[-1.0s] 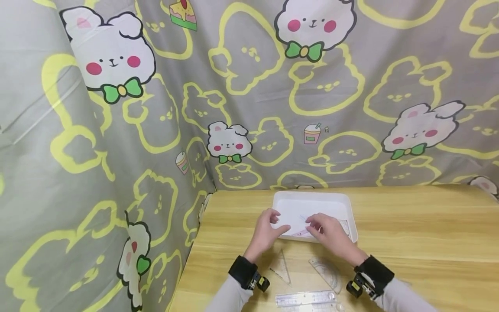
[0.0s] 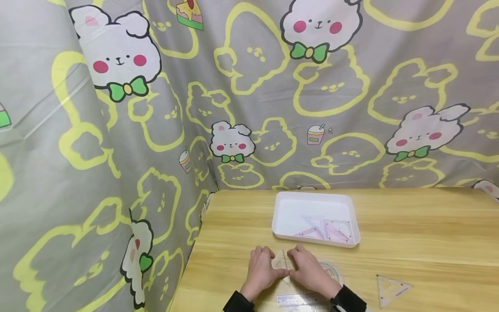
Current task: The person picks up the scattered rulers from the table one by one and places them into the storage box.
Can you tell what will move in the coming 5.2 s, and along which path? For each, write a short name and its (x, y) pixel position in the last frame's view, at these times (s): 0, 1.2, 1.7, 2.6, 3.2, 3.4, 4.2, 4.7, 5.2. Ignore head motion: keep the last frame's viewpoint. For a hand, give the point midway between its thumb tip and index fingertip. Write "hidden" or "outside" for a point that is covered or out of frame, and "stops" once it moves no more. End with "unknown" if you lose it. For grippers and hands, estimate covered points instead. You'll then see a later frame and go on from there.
clear triangle ruler: (281, 263) (286, 250) (294, 221) (296, 224) stops
left hand: (287, 267) (287, 246) (294, 214) (296, 217) (296, 222) (297, 221) (296, 223) (304, 250) (307, 296)
right hand: (295, 265) (296, 247) (307, 220) (311, 218) (311, 221) (312, 222) (322, 230) (333, 257) (325, 299)

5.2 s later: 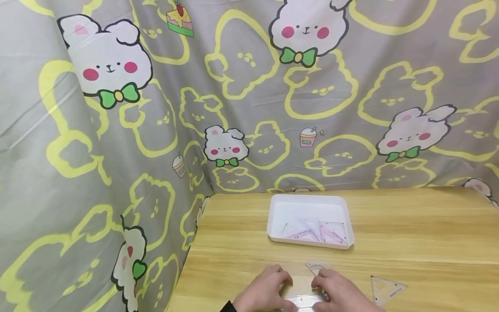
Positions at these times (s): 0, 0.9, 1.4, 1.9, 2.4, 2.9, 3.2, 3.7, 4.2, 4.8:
clear straight ruler with blue markings: (304, 302) (301, 303) (302, 303) (302, 297) (308, 286) (318, 267) (320, 250) (319, 226) (320, 218) (319, 213)
left hand: (301, 299) (296, 307) (297, 302) (298, 293) (303, 282) (314, 265) (315, 246) (316, 223) (315, 216) (314, 208)
right hand: (319, 301) (319, 305) (319, 304) (319, 298) (325, 288) (334, 273) (336, 254) (336, 227) (336, 217) (336, 212)

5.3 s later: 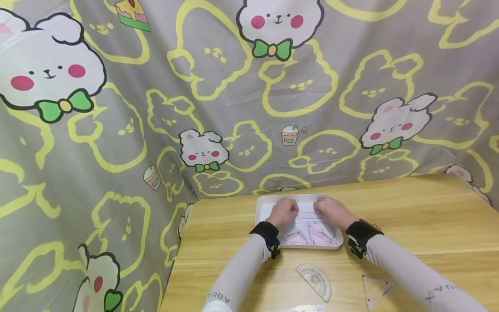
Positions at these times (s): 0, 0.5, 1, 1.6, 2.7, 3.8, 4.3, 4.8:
clear straight ruler with dark markings: (299, 309) (299, 309) (299, 309) hidden outside (298, 299) (299, 270) (300, 236)
left hand: (303, 213) (303, 214) (300, 217) (294, 292) outside (293, 302) (296, 269) (298, 241)
right hand: (323, 213) (323, 212) (328, 220) (306, 293) outside (313, 300) (313, 266) (317, 239)

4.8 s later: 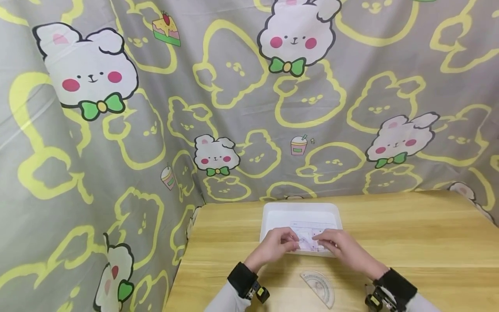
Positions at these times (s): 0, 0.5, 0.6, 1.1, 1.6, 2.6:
clear straight ruler with dark markings: (306, 240) (306, 222) (307, 219) (307, 214) (310, 215) (313, 217)
left hand: (304, 245) (301, 220) (302, 217) (303, 210) (304, 212) (306, 215)
right hand: (323, 244) (323, 221) (324, 218) (324, 213) (329, 215) (330, 219)

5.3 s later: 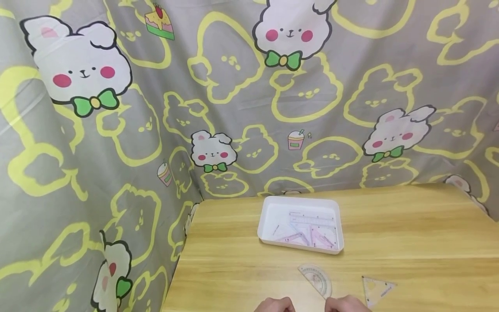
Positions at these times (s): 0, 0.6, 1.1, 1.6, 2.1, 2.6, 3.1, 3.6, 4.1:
clear straight ruler with faint markings: (310, 309) (309, 275) (307, 248) (302, 228) (303, 212) (304, 206) stops
left hand: outside (293, 272) (294, 242) (292, 225) (291, 209) (293, 205) (293, 207) (294, 208) (291, 211)
right hand: outside (333, 279) (326, 255) (324, 236) (324, 217) (325, 213) (325, 210) stops

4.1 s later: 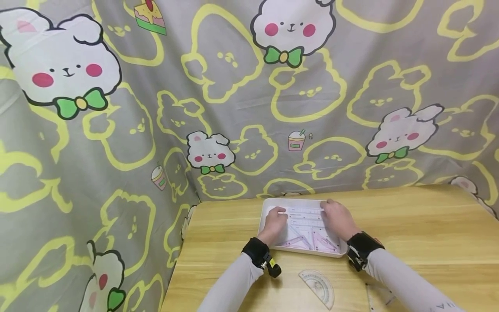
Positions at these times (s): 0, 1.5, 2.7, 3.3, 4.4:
clear semicircular protractor: (318, 287) (318, 287) (313, 287) (310, 281) (285, 218)
left hand: (292, 214) (320, 280) (320, 293) (313, 282) (285, 218)
right hand: (329, 210) (340, 276) (324, 295) (324, 292) (299, 220)

